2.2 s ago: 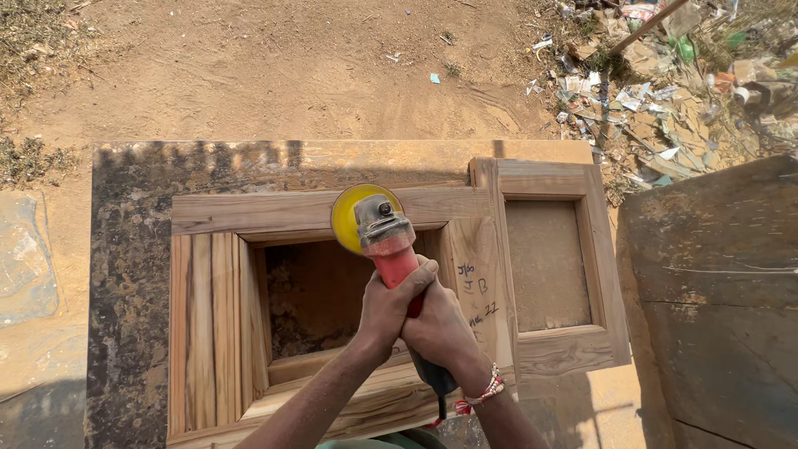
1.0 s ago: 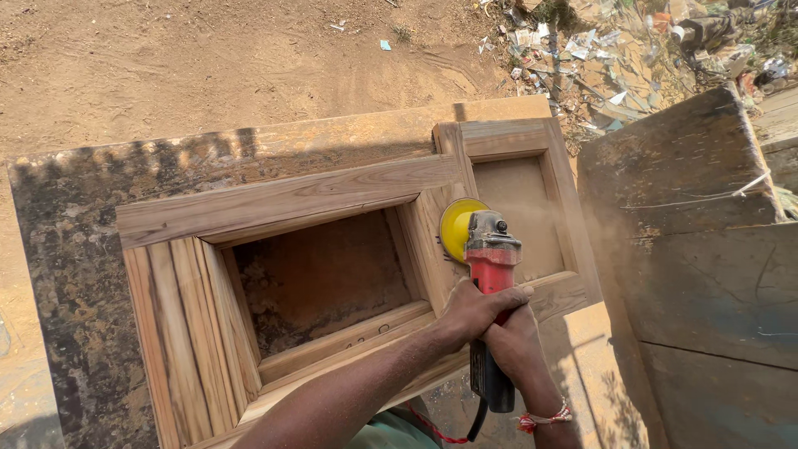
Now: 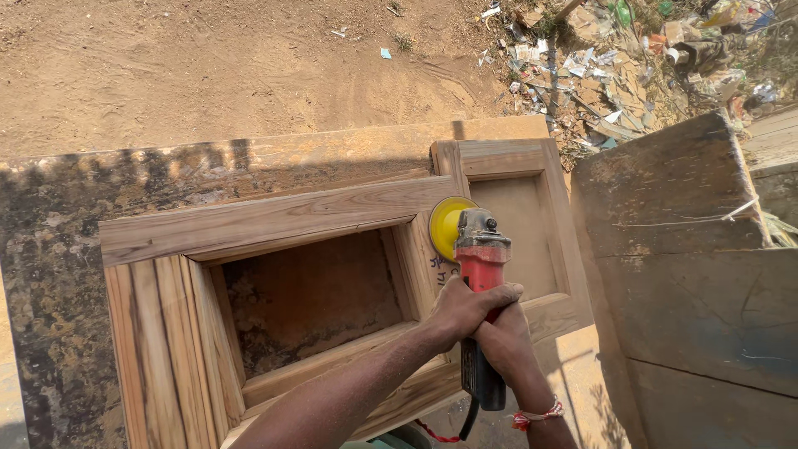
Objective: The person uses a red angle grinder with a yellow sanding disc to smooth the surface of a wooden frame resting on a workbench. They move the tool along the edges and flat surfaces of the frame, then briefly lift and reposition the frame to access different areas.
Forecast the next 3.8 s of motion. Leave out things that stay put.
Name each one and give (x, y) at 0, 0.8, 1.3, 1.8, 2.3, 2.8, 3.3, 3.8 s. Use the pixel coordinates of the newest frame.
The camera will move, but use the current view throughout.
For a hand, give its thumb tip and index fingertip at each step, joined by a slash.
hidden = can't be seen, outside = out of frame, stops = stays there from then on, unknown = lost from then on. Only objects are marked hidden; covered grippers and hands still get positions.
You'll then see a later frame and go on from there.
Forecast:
red angle grinder with yellow disc: (481, 271) (499, 315) (470, 278) (488, 312) (474, 292) (477, 264) (497, 321) (489, 306)
left hand: (517, 291)/(498, 303) (529, 347)/(506, 351) (502, 296)/(487, 307) (520, 337)/(502, 346) (504, 317)/(487, 325) (510, 287)/(493, 302) (529, 352)/(508, 356) (522, 338)/(501, 341)
right hand: (463, 316)/(474, 302) (473, 357)/(489, 341) (451, 321)/(460, 305) (467, 354)/(481, 335) (452, 341)/(462, 324) (462, 313)/(468, 301) (473, 365)/(486, 347) (467, 351)/(476, 329)

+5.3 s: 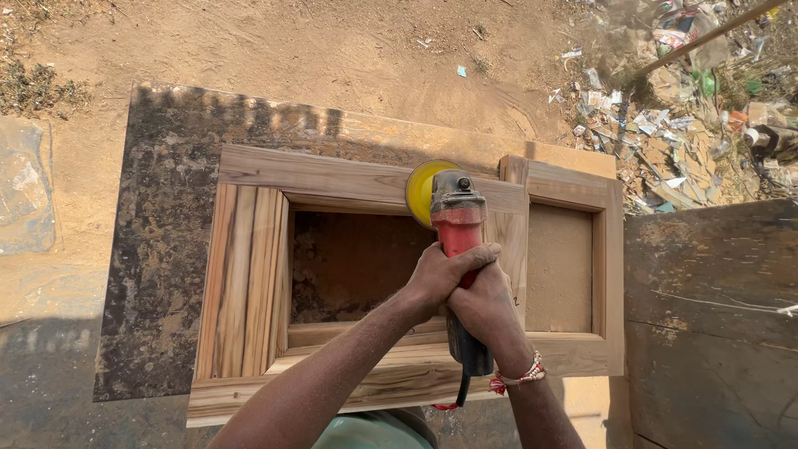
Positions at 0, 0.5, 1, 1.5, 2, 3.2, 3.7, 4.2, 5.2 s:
red angle grinder with yellow disc: (459, 234) (497, 248) (319, 225) (487, 262) (310, 211) (491, 406) outside (501, 307) outside
left hand: (490, 253)/(481, 265) (522, 276)/(504, 283) (353, 230)/(358, 242) (515, 292)/(501, 297) (349, 218)/(355, 233) outside/(491, 447) outside (523, 338)/(502, 345) outside
right hand: (446, 292)/(454, 272) (466, 286)/(476, 274) (331, 286)/(344, 259) (462, 307)/(469, 297) (327, 270)/(341, 237) (451, 436)/(475, 425) outside (464, 345)/(476, 345) outside

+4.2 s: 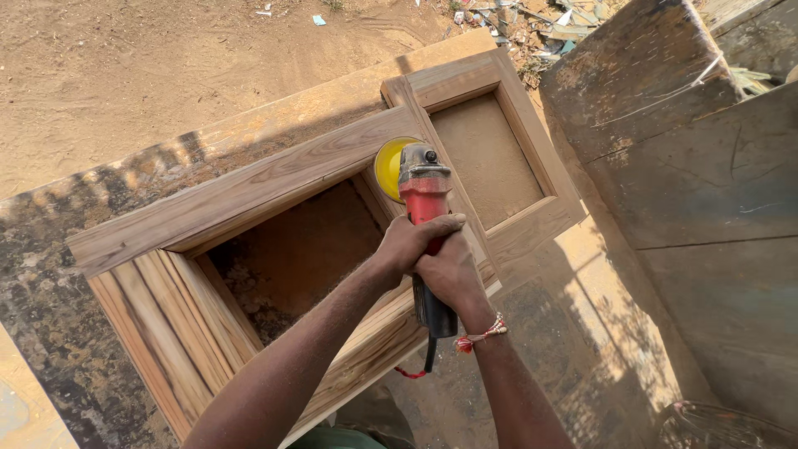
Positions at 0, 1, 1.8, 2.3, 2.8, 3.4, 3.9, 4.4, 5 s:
red angle grinder with yellow disc: (426, 206) (517, 349) (458, 248) (502, 304) (445, 235) (475, 257) (503, 314) (486, 280) (508, 335)
left hand: (455, 221)/(446, 238) (547, 384)/(520, 384) (489, 266)/(476, 280) (534, 330)/(511, 339) (475, 251)/(464, 263) (508, 273)/(490, 290) (535, 341)/(511, 350) (514, 302)/(494, 313) (543, 368)/(521, 371)
right hand: (413, 258)/(427, 252) (487, 389)/(492, 385) (446, 298)/(458, 283) (475, 344)/(489, 331) (434, 287)/(442, 272) (462, 302)/(470, 283) (481, 359)/(490, 351) (464, 325)/(474, 315) (483, 379)/(500, 363)

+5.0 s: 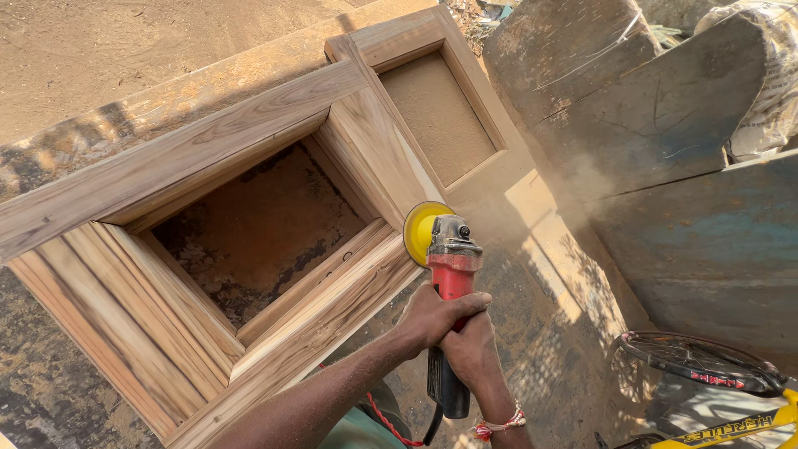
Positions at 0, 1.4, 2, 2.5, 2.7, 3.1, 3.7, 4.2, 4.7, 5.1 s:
red angle grinder with yellow disc: (451, 278) (217, 152) (388, 105) (438, 200) (455, 241) (472, 298) (421, 352) (440, 328) (493, 258) (470, 214)
left hand: (483, 301)/(466, 311) (248, 140)/(259, 158) (417, 108)/(412, 133) (469, 209)/(453, 230) (486, 257)/(467, 274) (506, 321)/(484, 332) (457, 352)/(444, 341) (478, 329)/(464, 318) (532, 270)/(516, 274) (508, 219)/(493, 230)
right hand: (432, 325)/(449, 309) (243, 209)/(258, 180) (385, 153)/(387, 147) (428, 245)/(434, 232) (444, 286)/(449, 273) (460, 343)/(464, 327) (440, 404)/(432, 375) (454, 373)/(448, 343) (492, 296)/(490, 280) (476, 254)/(472, 239)

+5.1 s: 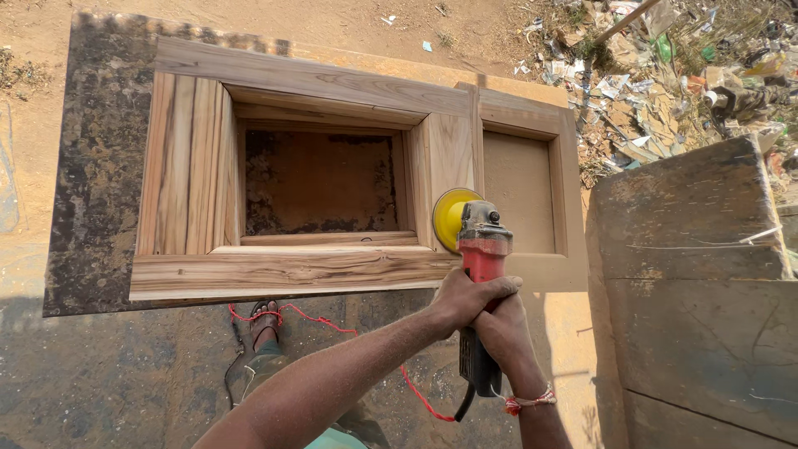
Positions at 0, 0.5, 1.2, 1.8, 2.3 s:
red angle grinder with yellow disc: (483, 263) (474, 338) (272, 325) (349, 338) (489, 335)
left hand: (515, 280)/(498, 292) (504, 366)/(487, 364) (300, 332)/(307, 330) (379, 357)/(377, 345) (515, 370)/(495, 370)
right hand: (469, 304)/(474, 293) (452, 379)/(461, 359) (276, 384)/(291, 347) (337, 395)/(359, 352) (462, 374)/(471, 352)

